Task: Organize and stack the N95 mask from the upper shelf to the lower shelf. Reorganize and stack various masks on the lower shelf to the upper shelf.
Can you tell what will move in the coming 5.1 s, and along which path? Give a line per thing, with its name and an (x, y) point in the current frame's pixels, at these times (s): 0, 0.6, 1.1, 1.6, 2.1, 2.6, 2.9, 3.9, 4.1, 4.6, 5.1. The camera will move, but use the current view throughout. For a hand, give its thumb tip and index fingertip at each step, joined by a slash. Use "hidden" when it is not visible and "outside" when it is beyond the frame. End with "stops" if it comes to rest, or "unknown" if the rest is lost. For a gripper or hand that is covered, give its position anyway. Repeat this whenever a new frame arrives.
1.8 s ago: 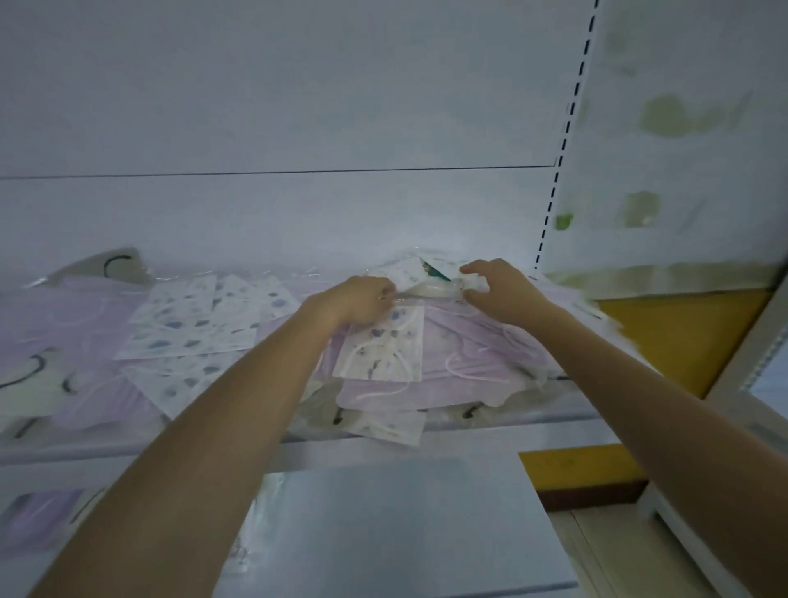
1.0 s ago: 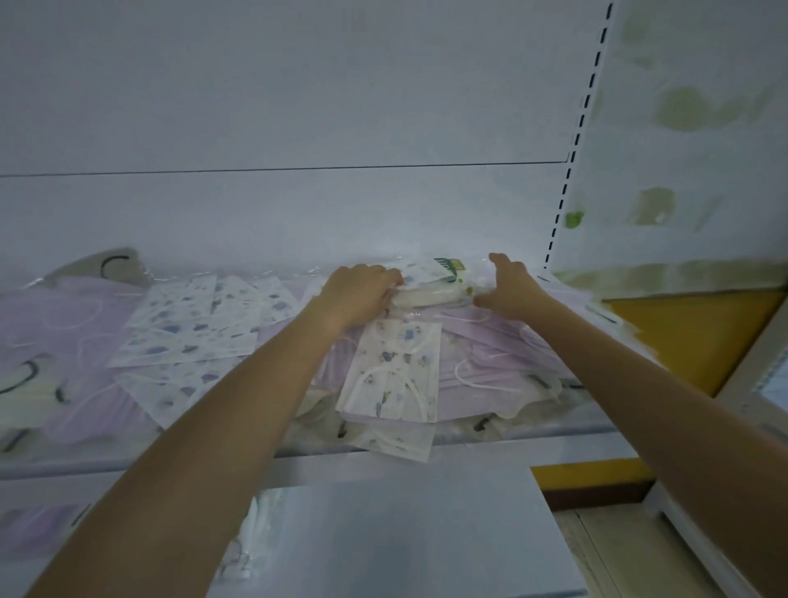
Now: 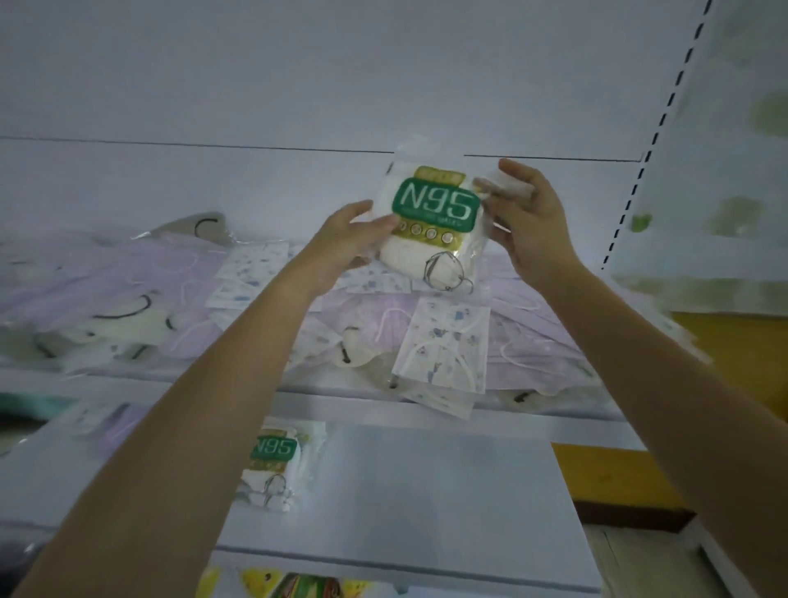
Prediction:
N95 mask pack with green label: (433, 222) (94, 437) (207, 529) (264, 451) (276, 442) stops
left hand: (394, 215)/(383, 207) (66, 496)/(72, 438) (172, 547)/(151, 525) (246, 472)/(247, 441) (255, 460)/(259, 430) (139, 520)/(153, 484) outside outside outside outside outside
right hand: (486, 202)/(498, 169) (116, 398)/(154, 310) (198, 561)/(249, 495) (264, 481)/(282, 440) (281, 470)/(300, 433) (185, 511)/(195, 465) outside outside outside outside outside

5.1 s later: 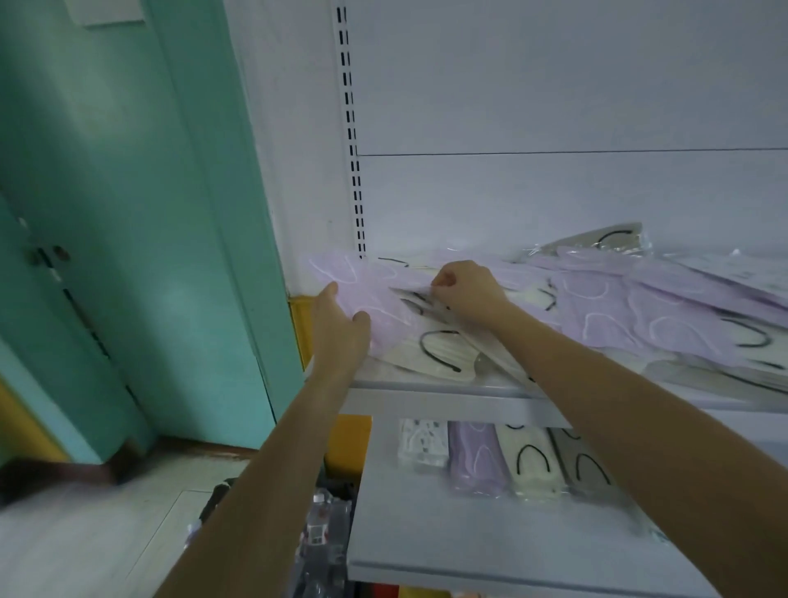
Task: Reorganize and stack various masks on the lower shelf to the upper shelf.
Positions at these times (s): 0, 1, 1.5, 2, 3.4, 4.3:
bunch of wrapped purple masks: (367, 302) (399, 307) (392, 303) (380, 293) (529, 290) (573, 267)
left hand: (356, 312)/(331, 279) (360, 314)/(369, 288) (390, 313)/(369, 293) (377, 299)/(367, 280) (558, 287)/(532, 290) (578, 295)/(578, 289)
right hand: (437, 285)/(434, 289) (482, 337)/(484, 324) (454, 267)/(452, 265) (482, 254)/(489, 270) (564, 319)/(545, 311) (602, 307)/(571, 294)

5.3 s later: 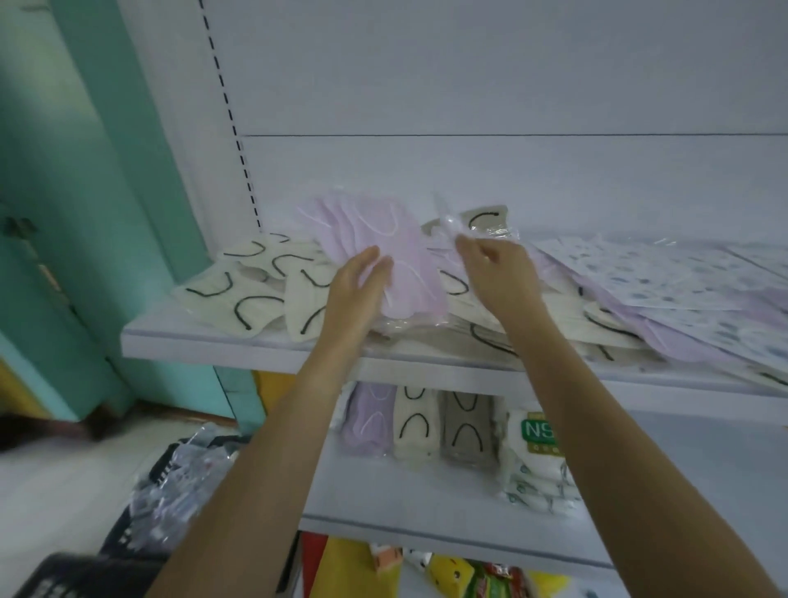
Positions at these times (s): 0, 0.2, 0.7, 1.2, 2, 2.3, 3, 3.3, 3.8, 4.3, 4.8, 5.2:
bunch of wrapped purple masks: (379, 256) (367, 273) (252, 511) (335, 479) (373, 403) (370, 408) (373, 422) stops
bunch of wrapped purple masks: (475, 251) (475, 251) (475, 251) (475, 251) (475, 251) (475, 251) (475, 251) (475, 251) (475, 251) (475, 251) (438, 261) (418, 259)
left hand: (390, 258)/(389, 244) (371, 299)/(374, 280) (232, 547)/(214, 460) (322, 490)/(316, 448) (376, 405)/(374, 383) (379, 418)/(376, 399) (325, 475)/(331, 443) (290, 508)/(312, 479) (418, 309)/(429, 278) (439, 273)/(432, 243) (427, 266)/(413, 251) (416, 271)/(405, 247)
right hand: (458, 234)/(467, 271) (395, 278)/(387, 268) (269, 500)/(309, 438) (348, 504)/(358, 481) (408, 425)/(416, 409) (409, 428)/(421, 409) (368, 477)/(378, 446) (277, 453)/(277, 411) (528, 322)/(529, 295) (459, 272)/(464, 266) (462, 296)/(442, 284) (513, 271)/(510, 268)

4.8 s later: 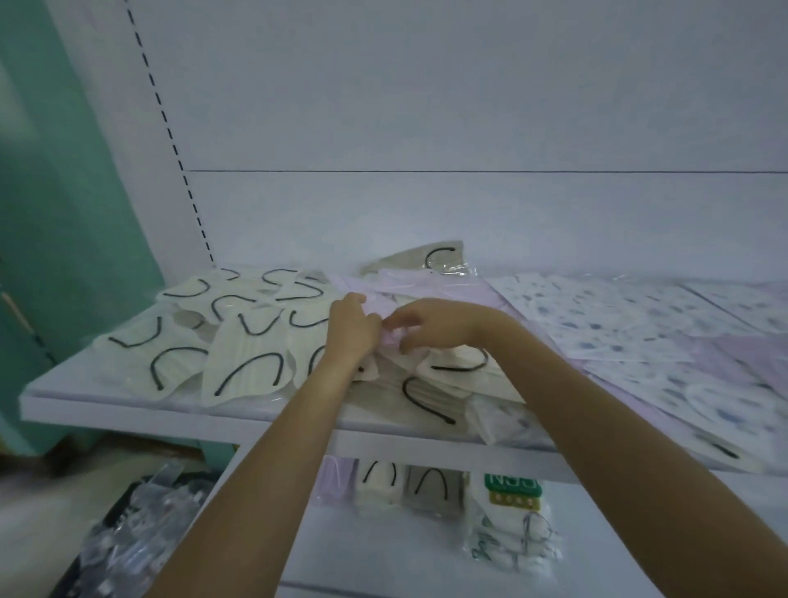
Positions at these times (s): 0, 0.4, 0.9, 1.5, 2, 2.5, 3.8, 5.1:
bunch of wrapped purple masks: (384, 303) (366, 300) (367, 293) (389, 304) (397, 287) (421, 265) (445, 285) (327, 524)
left hand: (368, 311)/(357, 294) (355, 317)/(346, 290) (382, 302)/(353, 278) (373, 314)/(379, 302) (382, 319)/(387, 283) (412, 297)/(411, 266) (466, 336)/(439, 294) (232, 545)/(257, 518)
right hand: (400, 346)/(383, 331) (462, 314)/(461, 309) (392, 313)/(380, 318) (459, 283)/(452, 288) (445, 323)/(448, 315) (530, 353)/(547, 344) (587, 351)/(583, 356) (332, 584)/(350, 545)

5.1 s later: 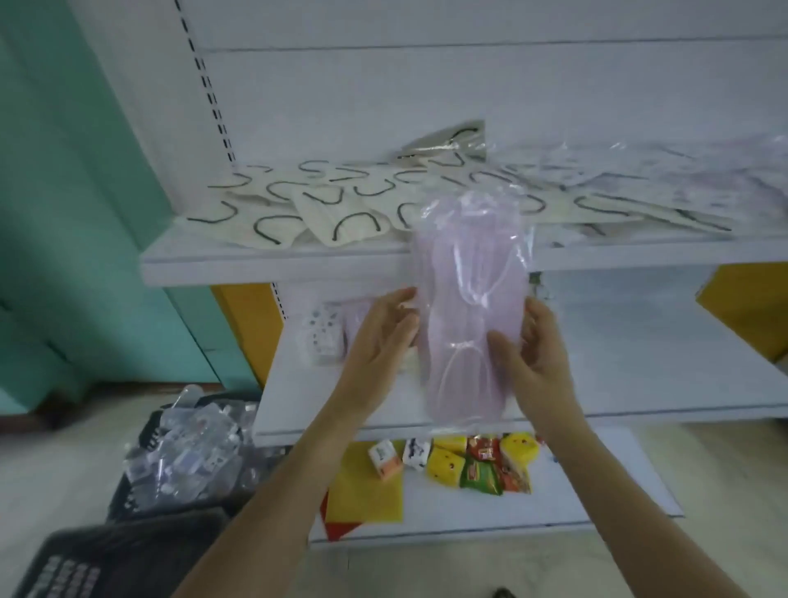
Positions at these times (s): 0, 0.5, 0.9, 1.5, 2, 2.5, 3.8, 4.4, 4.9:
bunch of wrapped purple masks: (472, 302) (389, 414) (375, 332) (368, 335) (372, 348) stops
bunch of white patterned masks: (616, 170) (616, 170) (616, 170) (616, 170) (616, 170) (616, 170) (594, 181) (645, 190) (647, 184)
left hand: (417, 315)/(424, 302) (376, 425)/(353, 390) (353, 342)/(347, 323) (352, 348)/(347, 337) (389, 414)/(390, 390) (557, 284)/(552, 263) (659, 176)/(635, 154) (730, 180)/(703, 157) (763, 163)/(723, 150)
right hand: (488, 333)/(506, 298) (406, 411)/(408, 402) (391, 362)/(391, 338) (389, 344)/(387, 324) (416, 376)/(403, 359) (602, 226)/(583, 205) (683, 210)/(665, 192) outside (761, 157)/(766, 151)

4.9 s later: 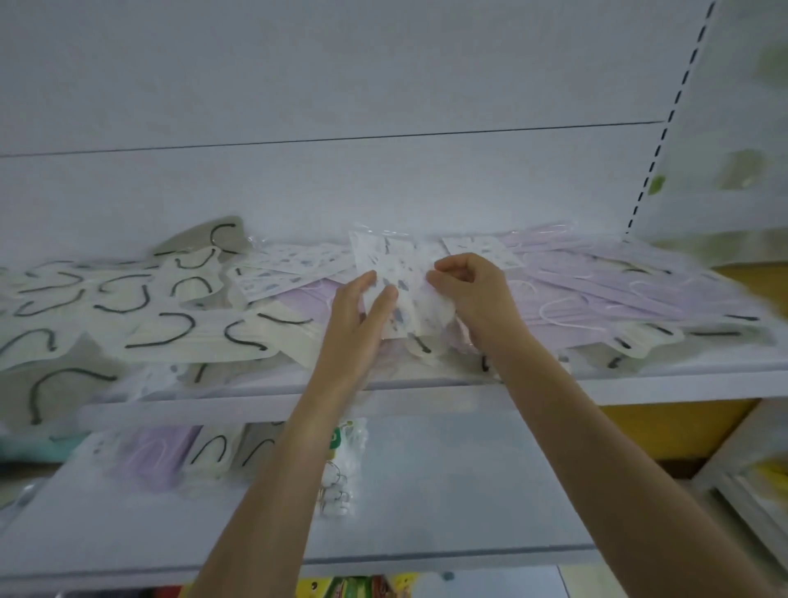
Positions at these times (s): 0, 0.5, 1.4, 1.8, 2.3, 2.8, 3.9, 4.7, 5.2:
bunch of white patterned masks: (400, 281) (378, 280) (360, 274) (351, 277) (338, 266) (264, 226) (239, 267) stops
left hand: (395, 287)/(380, 265) (366, 314)/(362, 273) (354, 311)/(343, 269) (360, 285)/(357, 268) (355, 300)/(333, 264) (278, 278)/(278, 230) (260, 303)/(249, 265) (269, 298)/(250, 268) (270, 282)/(256, 257)
right hand: (426, 273)/(432, 266) (470, 277)/(482, 267) (433, 284)/(435, 265) (411, 272)/(404, 269) (428, 277)/(431, 279) (410, 257)/(414, 254) (409, 220)/(405, 217) (320, 258)/(296, 245) (346, 241)/(337, 251)

